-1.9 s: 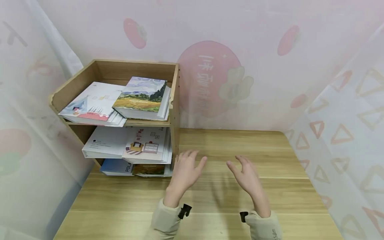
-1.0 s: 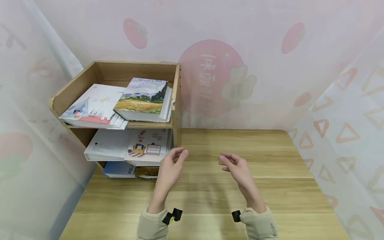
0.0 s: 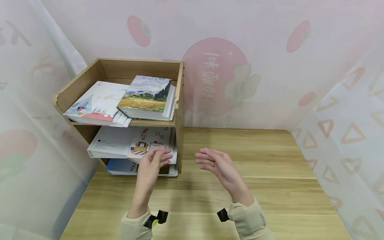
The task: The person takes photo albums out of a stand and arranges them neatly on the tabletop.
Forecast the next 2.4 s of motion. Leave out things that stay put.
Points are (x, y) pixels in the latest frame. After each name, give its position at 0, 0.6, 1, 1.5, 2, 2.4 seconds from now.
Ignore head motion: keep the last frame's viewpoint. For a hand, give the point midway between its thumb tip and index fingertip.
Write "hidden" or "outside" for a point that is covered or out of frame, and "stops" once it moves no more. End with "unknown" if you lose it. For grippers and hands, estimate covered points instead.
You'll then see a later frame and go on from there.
left hand: (160, 147) (147, 142) (142, 135) (133, 126) (122, 115) (124, 113)
right hand: (197, 150) (187, 149) (183, 143) (169, 134) (159, 129) (152, 123)

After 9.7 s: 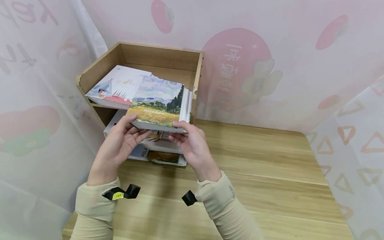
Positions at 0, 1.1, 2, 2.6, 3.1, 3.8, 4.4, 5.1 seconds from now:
photo album with landscape painting cover: (160, 103) (159, 109) (159, 115) (158, 116) (159, 119) (157, 120) stops
left hand: (134, 114) (133, 123) (138, 135) (138, 135) (139, 139) (136, 141) (132, 143) (134, 144)
right hand: (169, 123) (170, 129) (173, 138) (173, 139) (173, 141) (172, 143) stops

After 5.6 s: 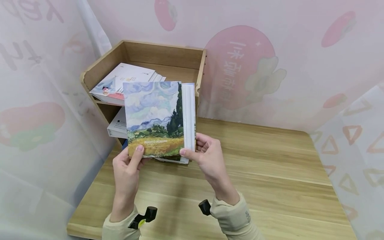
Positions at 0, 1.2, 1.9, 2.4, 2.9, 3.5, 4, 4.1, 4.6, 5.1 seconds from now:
photo album with landscape painting cover: (160, 119) (172, 122) (187, 127) (200, 131) (211, 139) (221, 141) (222, 143) (222, 143) (224, 143) (223, 147)
left hand: (140, 145) (152, 150) (165, 155) (177, 157) (188, 160) (197, 168) (202, 165) (202, 165) (203, 166) (206, 165)
right hand: (177, 144) (190, 147) (202, 151) (212, 156) (220, 162) (229, 164) (232, 166) stops

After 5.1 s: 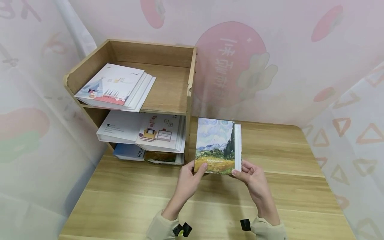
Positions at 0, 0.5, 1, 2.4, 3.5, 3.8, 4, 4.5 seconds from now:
photo album with landscape painting cover: (218, 147) (217, 151) (214, 157) (220, 154) (217, 146) (217, 145) (217, 143) (218, 141)
left hand: (202, 166) (203, 166) (199, 170) (207, 161) (203, 153) (203, 151) (200, 149) (202, 146)
right hand: (228, 166) (227, 169) (222, 174) (229, 166) (225, 160) (226, 157) (225, 156) (226, 154)

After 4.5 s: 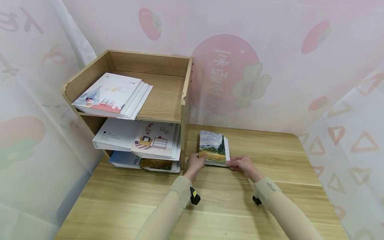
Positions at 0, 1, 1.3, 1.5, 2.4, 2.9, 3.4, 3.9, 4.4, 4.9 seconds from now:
left hand: (198, 153) (204, 156) (205, 156) (203, 156) (201, 155) (201, 154) (202, 154) (203, 151) (213, 155) (209, 165)
right hand: (223, 161) (227, 159) (228, 159) (229, 158) (228, 159) (228, 158) (228, 157) (230, 157) (235, 157) (231, 167)

